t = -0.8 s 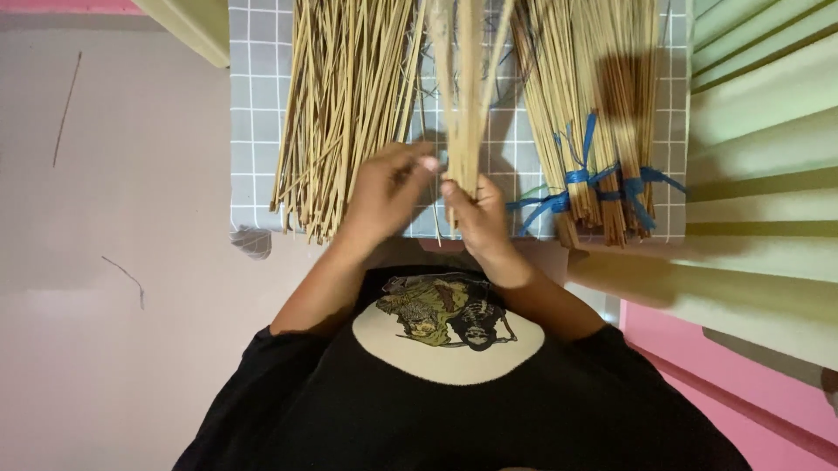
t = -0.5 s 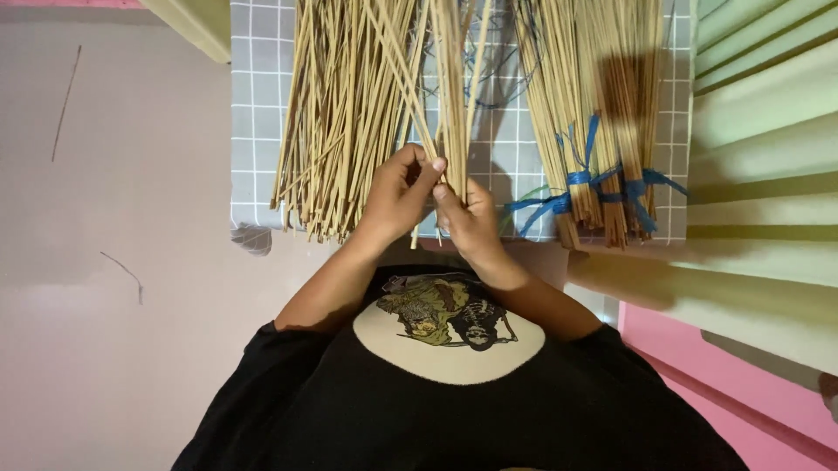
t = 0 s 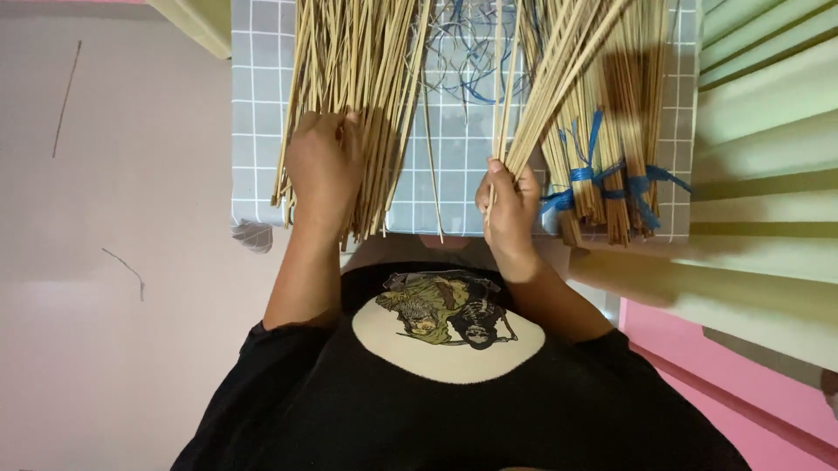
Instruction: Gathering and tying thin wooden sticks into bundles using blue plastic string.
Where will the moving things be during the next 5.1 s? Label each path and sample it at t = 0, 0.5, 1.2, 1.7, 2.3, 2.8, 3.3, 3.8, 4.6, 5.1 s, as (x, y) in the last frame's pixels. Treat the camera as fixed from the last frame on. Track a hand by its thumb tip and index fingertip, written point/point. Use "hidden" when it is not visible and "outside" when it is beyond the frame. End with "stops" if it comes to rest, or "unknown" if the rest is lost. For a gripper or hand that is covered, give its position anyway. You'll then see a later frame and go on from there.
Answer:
bunch of thin wooden sticks: (537, 105) (469, 104) (536, 96) (509, 103) (491, 106) (524, 104) (506, 109) (468, 111) (461, 113) (483, 113)
left hand: (352, 119)/(348, 126) (445, 161)/(447, 165) (346, 130)/(349, 137) (392, 131)/(394, 134) (409, 142)/(411, 161) (369, 134)/(361, 134) (350, 118)/(361, 123) (436, 161)/(436, 145) (435, 158)/(438, 155) (427, 159)/(435, 168)
right hand: (493, 162)/(493, 170) (445, 182)/(452, 203) (490, 165)/(481, 163) (472, 175)/(461, 169) (453, 182)/(448, 176) (474, 172)/(470, 164) (473, 174)/(461, 166) (442, 189)/(438, 184) (447, 188)/(441, 183) (457, 177)/(447, 192)

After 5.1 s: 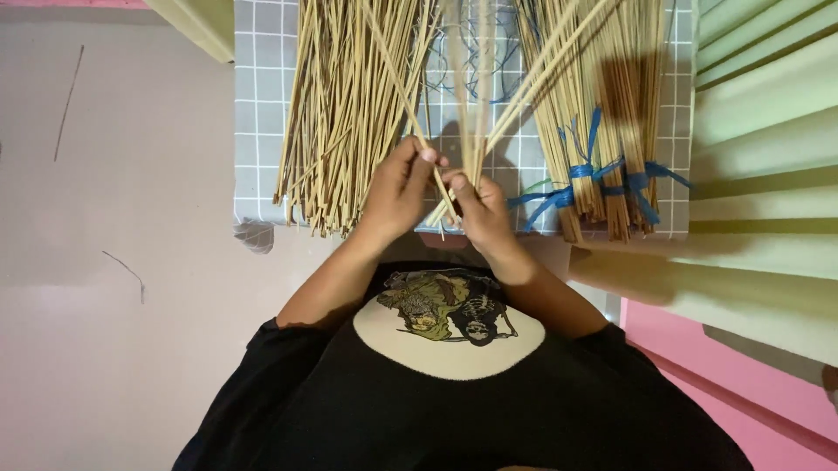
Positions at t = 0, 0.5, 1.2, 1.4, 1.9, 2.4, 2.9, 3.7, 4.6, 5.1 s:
bunch of thin wooden sticks: (482, 111) (510, 104) (450, 114) (484, 102) (517, 100) (466, 109) (523, 107) (464, 110) (450, 120) (470, 105)
left hand: (427, 156)/(435, 165) (348, 126)/(348, 141) (446, 173)/(456, 178) (397, 145)/(412, 155) (342, 136)/(344, 137) (434, 166)/(433, 150) (340, 118)/(352, 121) (429, 158)/(427, 166) (408, 151)/(420, 148) (295, 116)/(295, 141)
right hand: (456, 174)/(447, 189) (484, 166)/(465, 176) (448, 179)/(434, 201) (468, 172)/(448, 186) (492, 164)/(472, 170) (463, 171)/(447, 168) (496, 167)/(480, 165) (442, 189)/(427, 181) (422, 189)/(407, 185) (479, 156)/(475, 131)

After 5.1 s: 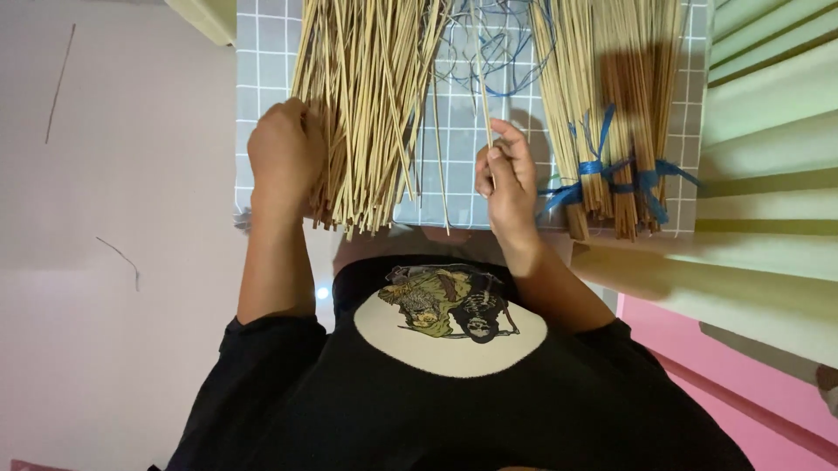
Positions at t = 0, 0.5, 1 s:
left hand: (303, 104)/(303, 130) (296, 83)/(277, 87) (326, 113)/(306, 95)
right hand: (491, 150)/(488, 125) (433, 194)/(436, 141) (625, 146)/(653, 121)

